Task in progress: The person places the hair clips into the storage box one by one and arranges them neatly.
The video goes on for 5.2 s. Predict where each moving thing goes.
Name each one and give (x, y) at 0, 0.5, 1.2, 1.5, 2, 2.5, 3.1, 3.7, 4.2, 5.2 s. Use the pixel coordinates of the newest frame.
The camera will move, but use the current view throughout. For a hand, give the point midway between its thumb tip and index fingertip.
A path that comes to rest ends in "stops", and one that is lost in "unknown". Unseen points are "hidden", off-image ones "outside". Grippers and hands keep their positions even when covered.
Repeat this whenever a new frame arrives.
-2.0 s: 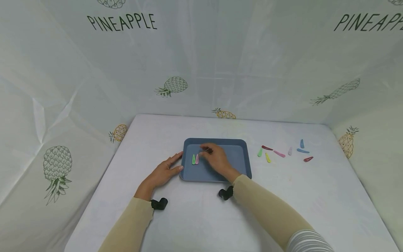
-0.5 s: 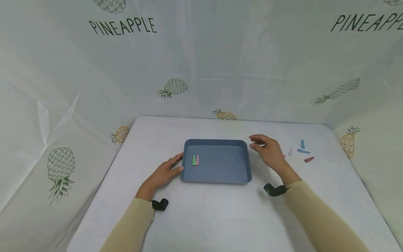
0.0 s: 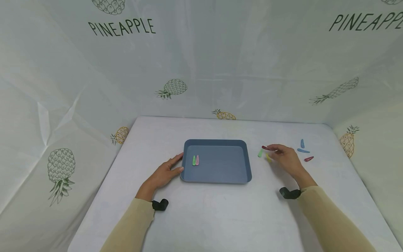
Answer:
yellow hair clip: (269, 159) (269, 159) (268, 156) (268, 156) (269, 156) (272, 156) (265, 153) (250, 149) (229, 150) (203, 157)
right hand: (272, 151) (274, 155) (271, 156) (272, 157) (274, 157) (279, 154) (270, 151) (255, 147) (232, 147) (205, 155)

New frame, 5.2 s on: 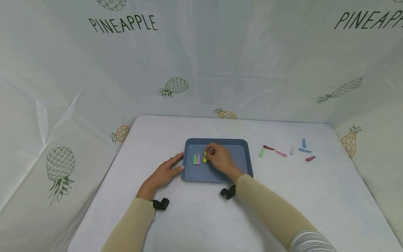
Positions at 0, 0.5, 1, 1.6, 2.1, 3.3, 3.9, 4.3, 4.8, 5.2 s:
right hand: (206, 155) (205, 156) (203, 158) (202, 159) (202, 158) (202, 155) (215, 146) (240, 142) (265, 144) (268, 149)

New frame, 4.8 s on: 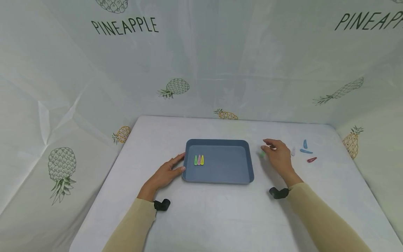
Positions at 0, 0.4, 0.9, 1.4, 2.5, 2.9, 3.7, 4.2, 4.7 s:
light green hair clip: (263, 153) (263, 153) (263, 152) (262, 151) (260, 152) (264, 150) (266, 146) (260, 143) (246, 142)
right hand: (266, 145) (269, 150) (267, 152) (267, 152) (265, 152) (269, 148) (270, 144) (265, 141) (250, 139)

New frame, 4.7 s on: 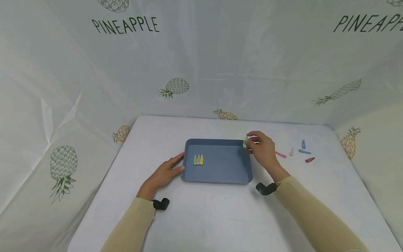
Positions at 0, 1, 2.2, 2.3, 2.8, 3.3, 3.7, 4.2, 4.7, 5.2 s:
light green hair clip: (245, 141) (218, 148) (207, 156) (207, 157) stops
right hand: (249, 139) (219, 144) (208, 154) (208, 155) stops

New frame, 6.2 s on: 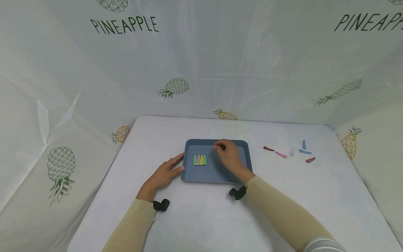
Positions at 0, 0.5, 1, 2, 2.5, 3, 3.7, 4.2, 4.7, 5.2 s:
right hand: (215, 147) (237, 138) (258, 141) (272, 151) (274, 147) (274, 150) (270, 149) (267, 149) (266, 148) (270, 147)

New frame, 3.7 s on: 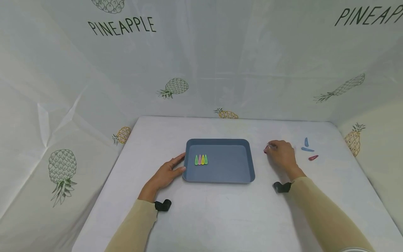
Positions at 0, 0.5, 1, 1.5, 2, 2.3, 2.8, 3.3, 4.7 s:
dark red hair clip: (266, 148) (266, 147) (265, 147) (266, 147) (266, 143) (259, 140) (240, 142) (221, 146) (209, 158)
right hand: (271, 147) (269, 147) (268, 147) (271, 146) (272, 141) (265, 138) (243, 139) (223, 144) (211, 156)

